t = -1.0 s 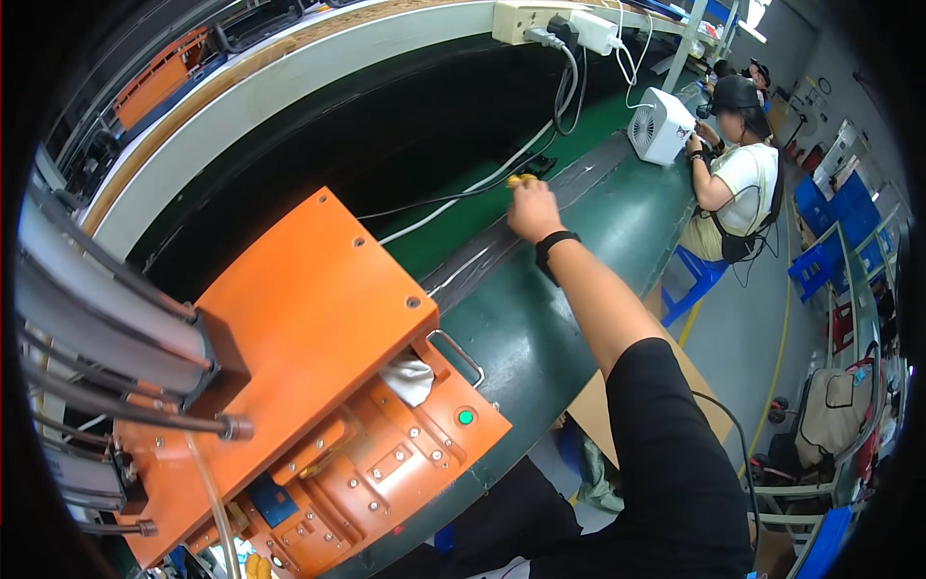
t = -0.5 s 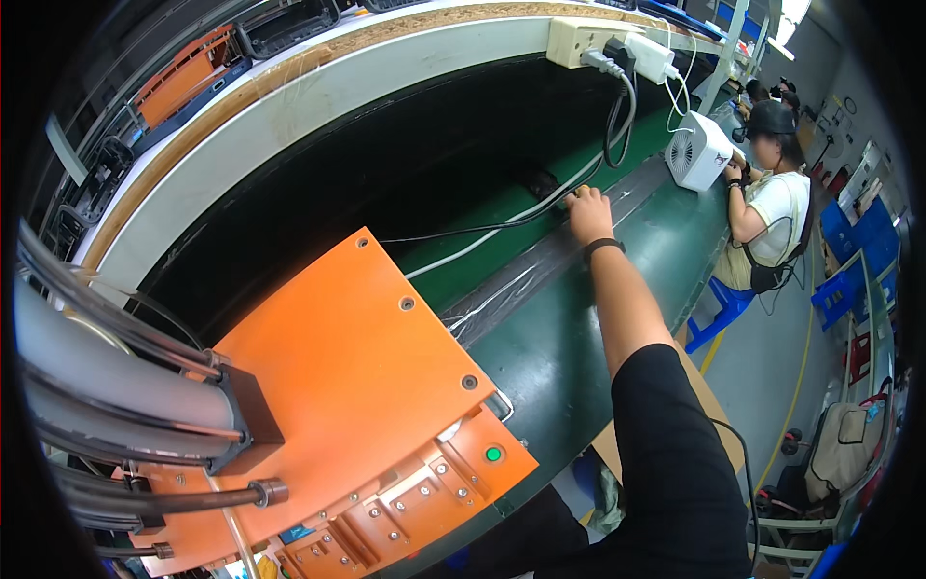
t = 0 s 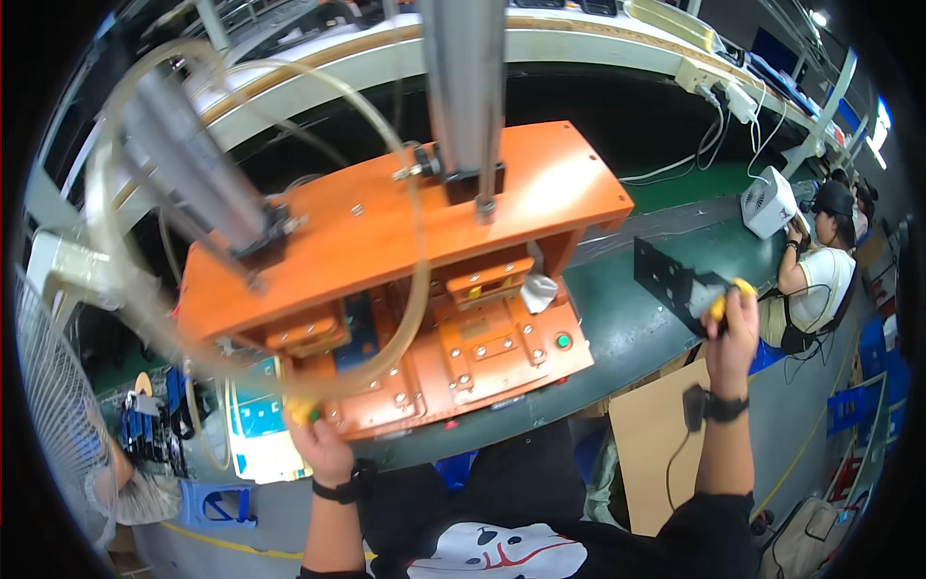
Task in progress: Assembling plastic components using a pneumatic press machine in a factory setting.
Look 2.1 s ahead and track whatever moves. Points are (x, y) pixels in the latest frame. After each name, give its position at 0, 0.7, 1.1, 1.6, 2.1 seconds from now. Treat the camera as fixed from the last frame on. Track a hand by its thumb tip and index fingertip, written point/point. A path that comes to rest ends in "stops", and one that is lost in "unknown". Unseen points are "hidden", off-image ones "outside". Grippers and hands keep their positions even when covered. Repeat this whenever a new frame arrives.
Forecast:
black plastic frame: (670, 284) (337, 390) (328, 382) (310, 400) (310, 400)
sheet of blue stickers: (263, 420) (263, 420) (263, 420) (257, 403) (254, 396)
left hand: (312, 418)/(315, 396) (304, 435)/(282, 413) (298, 424)/(280, 417) (271, 412)/(266, 407) (238, 401)/(240, 397)
right hand: (733, 291)/(728, 283) (390, 435)/(368, 432) (369, 421)/(354, 377) (343, 477)/(316, 439) (311, 498)/(298, 468)

